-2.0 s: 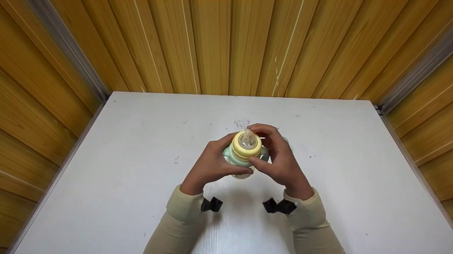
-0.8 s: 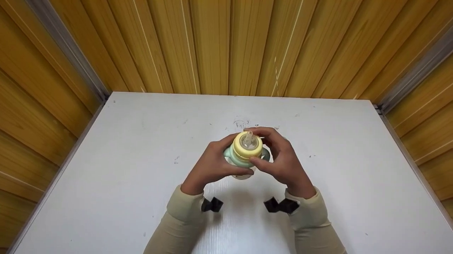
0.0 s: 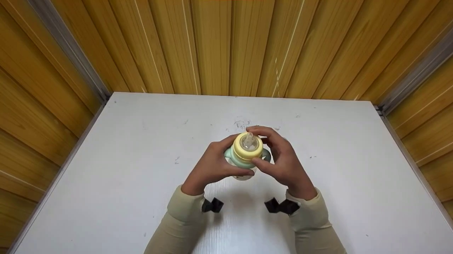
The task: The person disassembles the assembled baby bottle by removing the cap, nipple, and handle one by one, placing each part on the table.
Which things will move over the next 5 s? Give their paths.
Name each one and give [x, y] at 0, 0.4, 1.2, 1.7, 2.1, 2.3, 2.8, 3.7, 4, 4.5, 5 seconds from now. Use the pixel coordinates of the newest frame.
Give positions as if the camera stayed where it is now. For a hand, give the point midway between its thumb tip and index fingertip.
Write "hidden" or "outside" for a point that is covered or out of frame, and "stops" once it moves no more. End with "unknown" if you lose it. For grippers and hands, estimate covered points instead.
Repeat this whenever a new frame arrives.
yellow screw ring with clear nipple: [248, 145] [248, 145] [248, 145] [253, 142] [257, 141] [258, 141] [261, 141] [265, 138] [266, 137] stops
mint green two-handled ring: [246, 155] [245, 154] [246, 155] [246, 154] [245, 153] [245, 153] [243, 151] [241, 148] stops
clear baby bottle body: [243, 165] [243, 165] [243, 166] [243, 164] [243, 162] [243, 161] [241, 160] [239, 157] stops
left hand: [256, 157] [256, 156] [256, 158] [256, 157] [255, 156] [256, 156] [254, 156] [251, 152] stops
right hand: [255, 148] [252, 150] [254, 148] [259, 145] [262, 145] [263, 146] [266, 146] [269, 143] [270, 141] [270, 139] [265, 137]

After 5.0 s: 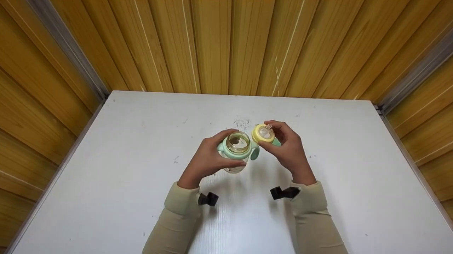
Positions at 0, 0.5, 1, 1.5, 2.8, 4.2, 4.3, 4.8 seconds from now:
yellow screw ring with clear nipple: [263, 134] [262, 137] [261, 138] [260, 140] [261, 147] stops
right hand: [265, 137] [264, 137] [262, 140] [263, 142] [262, 149] [261, 149] [261, 149] [262, 145]

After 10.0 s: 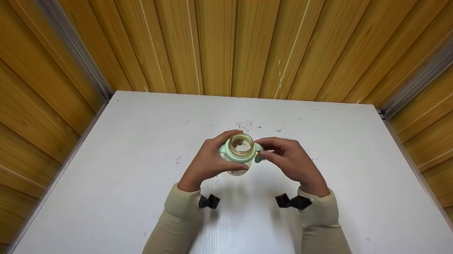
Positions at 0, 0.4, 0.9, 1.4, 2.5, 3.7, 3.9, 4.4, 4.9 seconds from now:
mint green two-handled ring: [241, 149] [240, 149] [240, 148] [241, 148] [242, 146] [243, 145] [243, 144] [245, 143] [251, 137]
right hand: [260, 152] [260, 152] [261, 152] [262, 151] [263, 150] [266, 147] [266, 147] [269, 146] [275, 142]

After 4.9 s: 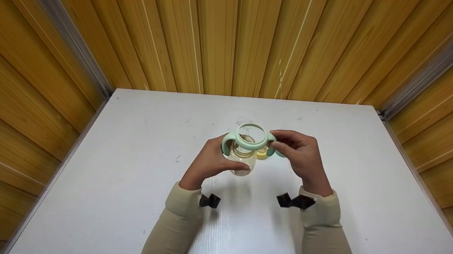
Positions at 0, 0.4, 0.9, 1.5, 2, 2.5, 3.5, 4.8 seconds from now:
mint green two-handled ring: [251, 136] [256, 133] [260, 128] [265, 121] [265, 119] [265, 120] [268, 121] [274, 124]
right hand: [275, 142] [279, 139] [283, 136] [286, 136] [286, 137] [284, 138] [282, 139] [287, 146]

